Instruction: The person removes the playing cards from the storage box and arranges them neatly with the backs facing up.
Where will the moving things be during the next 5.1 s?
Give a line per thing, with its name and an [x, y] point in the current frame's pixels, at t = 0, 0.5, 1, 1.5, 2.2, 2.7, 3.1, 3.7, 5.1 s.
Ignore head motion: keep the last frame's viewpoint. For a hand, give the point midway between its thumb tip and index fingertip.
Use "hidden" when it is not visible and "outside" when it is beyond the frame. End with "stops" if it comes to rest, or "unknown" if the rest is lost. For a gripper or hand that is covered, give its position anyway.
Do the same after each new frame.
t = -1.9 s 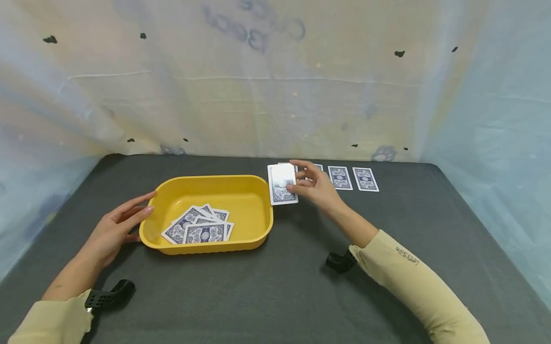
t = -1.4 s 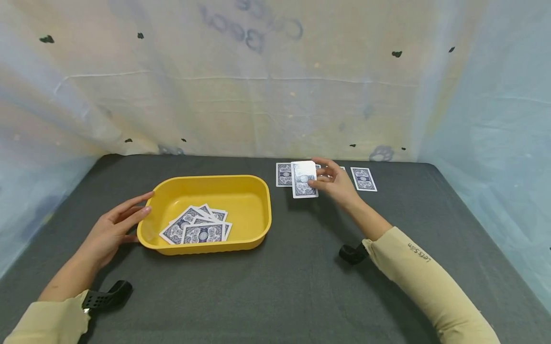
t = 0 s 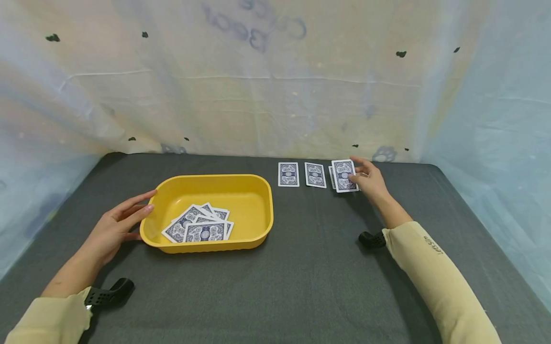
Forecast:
blue-backed playing card: [345, 176] [361, 175] [372, 176] [383, 176] [389, 181] [391, 181] [390, 181] [389, 182] hidden
right hand: [348, 166] [365, 166] [377, 168] [387, 169] [393, 172] [394, 174] [394, 176] [393, 176] [365, 171]

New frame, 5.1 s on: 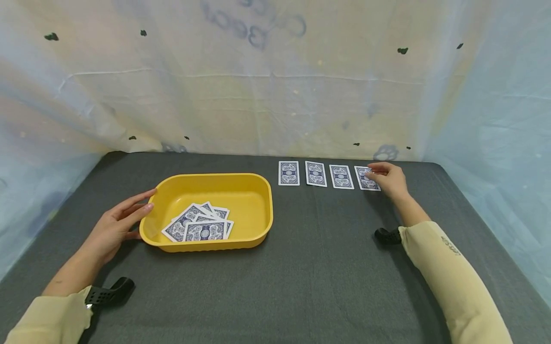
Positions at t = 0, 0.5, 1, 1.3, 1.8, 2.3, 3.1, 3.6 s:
right hand: [366, 170] [356, 172] [343, 178] [334, 182] [319, 191] [305, 198] [281, 197] [260, 193]

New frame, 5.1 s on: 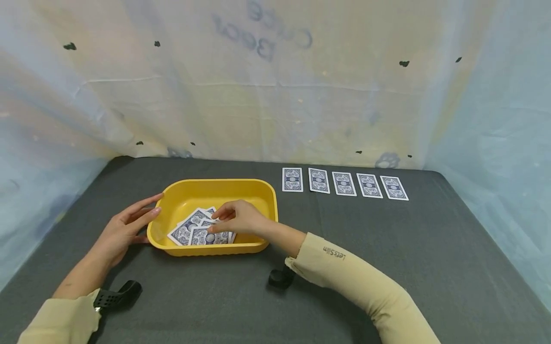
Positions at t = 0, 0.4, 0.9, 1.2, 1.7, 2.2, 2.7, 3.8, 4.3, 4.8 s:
blue-backed playing card: [210, 236] [210, 235] [212, 236] [213, 236] [216, 235] [214, 228] [215, 220] [232, 205] [253, 195] [271, 194]
right hand: [207, 227] [209, 234] [212, 235] [212, 235] [215, 234] [214, 223] [214, 210] [234, 195] [255, 186] [273, 186]

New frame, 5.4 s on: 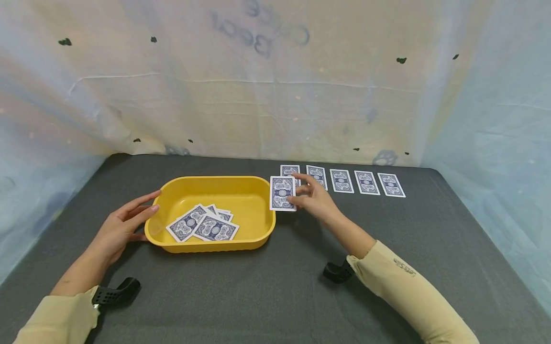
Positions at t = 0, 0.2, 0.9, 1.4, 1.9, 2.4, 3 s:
blue-backed playing card: [283, 193] [288, 195] [292, 209] [291, 210] stops
right hand: [286, 187] [290, 189] [295, 201] [295, 203] [296, 204] [295, 200] [271, 183]

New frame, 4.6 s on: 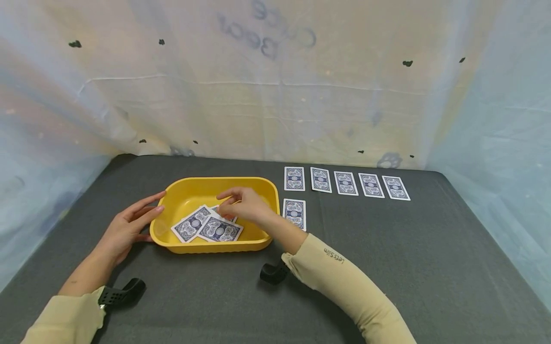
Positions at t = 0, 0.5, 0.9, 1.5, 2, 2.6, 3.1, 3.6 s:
blue-backed playing card: [220, 230] [220, 230] [217, 229] [210, 229] [208, 228] [204, 225] [209, 211] [216, 209]
right hand: [212, 206] [215, 215] [214, 227] [210, 225] [209, 226] [208, 221] [214, 210] [222, 201]

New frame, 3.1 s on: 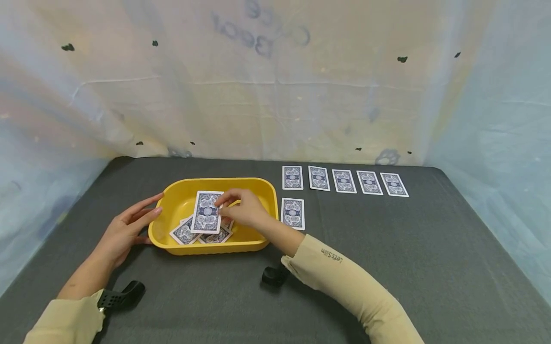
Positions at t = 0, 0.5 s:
right hand: [211, 211] [219, 201]

